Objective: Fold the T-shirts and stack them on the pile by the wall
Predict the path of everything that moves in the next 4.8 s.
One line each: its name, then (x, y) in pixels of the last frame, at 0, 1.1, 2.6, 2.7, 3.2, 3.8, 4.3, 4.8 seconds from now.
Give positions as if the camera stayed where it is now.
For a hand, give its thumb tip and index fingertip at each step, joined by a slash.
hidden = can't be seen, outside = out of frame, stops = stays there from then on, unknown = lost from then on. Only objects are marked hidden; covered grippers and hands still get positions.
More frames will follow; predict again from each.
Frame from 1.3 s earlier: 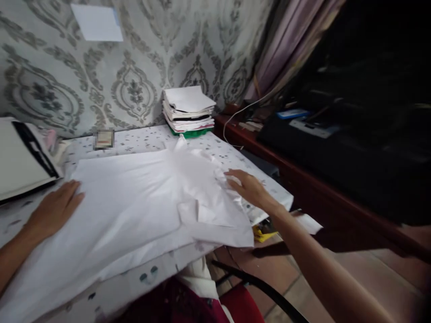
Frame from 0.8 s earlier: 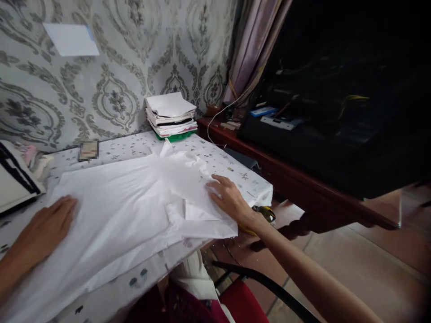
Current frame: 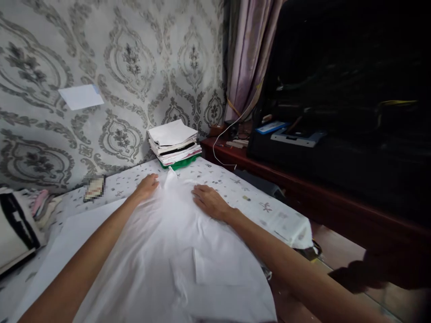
white T-shirt: (152, 247) (130, 281) (117, 299) (112, 307) outside (113, 311) (125, 298) (130, 278)
left hand: (158, 183)/(159, 180) (88, 253)/(111, 233) (29, 296)/(43, 287) (28, 298)/(42, 288) (33, 300)/(46, 286) (166, 239)/(172, 244) (159, 231)/(164, 236) (165, 231)/(171, 234)
right hand: (195, 198)/(191, 195) (195, 192)/(197, 202) (208, 192)/(206, 189) (207, 193)/(205, 187) (204, 237)/(185, 225) (209, 228)/(194, 220) (204, 191)/(201, 188) (202, 183)/(203, 184)

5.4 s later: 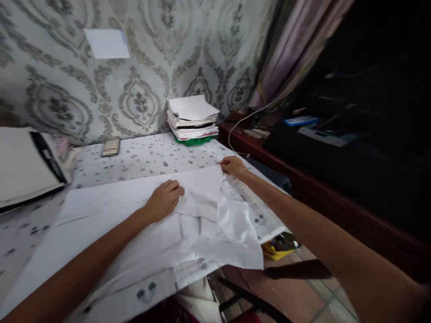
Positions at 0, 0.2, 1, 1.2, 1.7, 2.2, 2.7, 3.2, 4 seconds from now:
white T-shirt: (152, 224) (161, 226) (145, 227) (143, 225) (151, 226) (150, 219) (142, 229) (147, 242) (153, 232)
left hand: (178, 193)/(184, 197) (169, 193)/(178, 188) (82, 201)/(84, 189) (120, 207)/(127, 196) (173, 209)/(179, 213) (167, 197)/(169, 182) (187, 245)/(179, 242) (187, 285)/(200, 289) (183, 208)/(189, 214)
right hand: (223, 166)/(220, 167) (224, 161)/(220, 158) (203, 190)/(199, 185) (203, 201)/(201, 202) (209, 189)/(205, 193) (198, 177)/(199, 166) (214, 240)/(218, 238) outside (232, 216)/(225, 217)

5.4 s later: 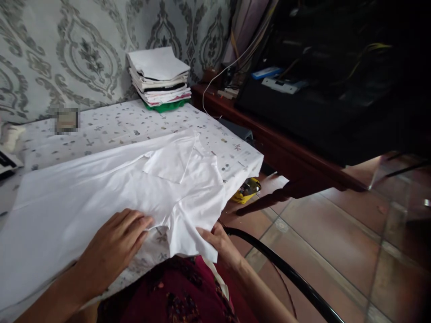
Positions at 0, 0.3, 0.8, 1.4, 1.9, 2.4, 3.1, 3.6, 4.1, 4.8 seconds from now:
white T-shirt: (118, 196) (115, 193) (113, 171) (125, 168) (131, 172) (122, 177) (123, 174) (126, 175) (134, 176) (131, 173)
left hand: (144, 231)/(154, 225) (132, 229)/(148, 228) (126, 181)/(129, 185) (122, 180)/(120, 182) (62, 215)/(53, 223) outside (10, 208)/(12, 205) (20, 202)/(29, 200) unknown
right hand: (196, 228)/(191, 224) (198, 233)/(189, 228) (188, 143)/(188, 142) (207, 159)/(207, 159) (187, 146)/(187, 146) (170, 143)/(171, 146) (173, 137)/(173, 139) (170, 141)/(173, 143) stops

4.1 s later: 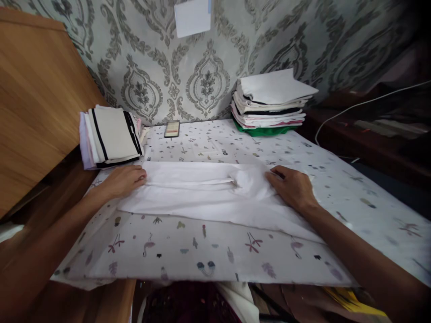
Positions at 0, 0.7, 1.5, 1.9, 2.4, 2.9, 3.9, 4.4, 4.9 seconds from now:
white T-shirt: (209, 193) (212, 191) (210, 191) (214, 192) (212, 193) (225, 193) (232, 192) (236, 196) (223, 195)
right hand: (267, 174)/(267, 176) (268, 173)/(267, 175) (270, 172)/(266, 174) (271, 172)/(267, 174) (294, 165)/(281, 173) (338, 219)/(331, 222) (351, 243)/(356, 249) (353, 236)/(352, 243) (346, 231)/(341, 238)

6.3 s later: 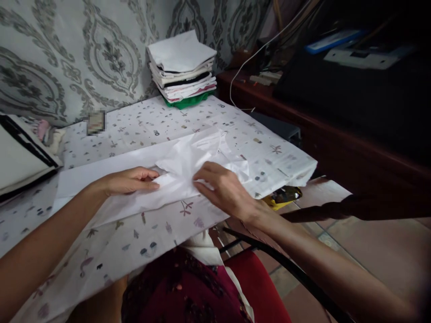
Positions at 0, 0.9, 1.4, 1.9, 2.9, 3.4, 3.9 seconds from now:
white T-shirt: (148, 179) (153, 178) (154, 178) (157, 174) (160, 174) (161, 172) (157, 174)
left hand: (162, 187)/(160, 191) (60, 211)/(57, 214) (58, 208)/(59, 199) (58, 209)/(53, 193) (48, 194)/(59, 190) (91, 186)/(94, 175) (59, 195)/(54, 172)
right hand: (199, 180)/(196, 183) (145, 197)/(146, 199) (130, 212)/(130, 201) (132, 211)/(127, 200) (94, 180)/(91, 184) (76, 178)/(83, 182) (74, 186)/(73, 184)

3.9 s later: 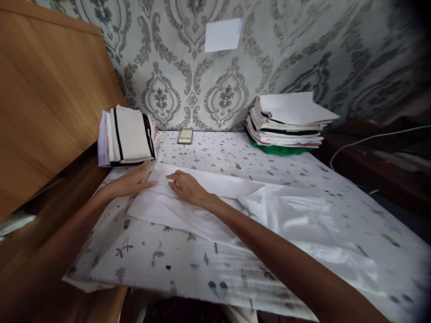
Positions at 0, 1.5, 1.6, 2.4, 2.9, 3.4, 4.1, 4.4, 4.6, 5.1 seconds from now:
white T-shirt: (232, 206) (214, 209) (214, 208) (229, 207) (232, 209) (227, 206) (258, 214) stops
left hand: (157, 183)/(155, 162) (249, 197)/(244, 198) (244, 196)/(242, 196) (191, 195)/(191, 179) (158, 164)/(164, 160) (157, 168)/(157, 164) (216, 160)/(221, 151) (237, 179)/(241, 176) (240, 180)/(240, 178) (234, 176)/(232, 177)
right hand: (170, 182)/(166, 178) (291, 201)/(286, 202) (291, 200)/(283, 198) (260, 206)/(255, 192) (156, 226)/(157, 223) unknown

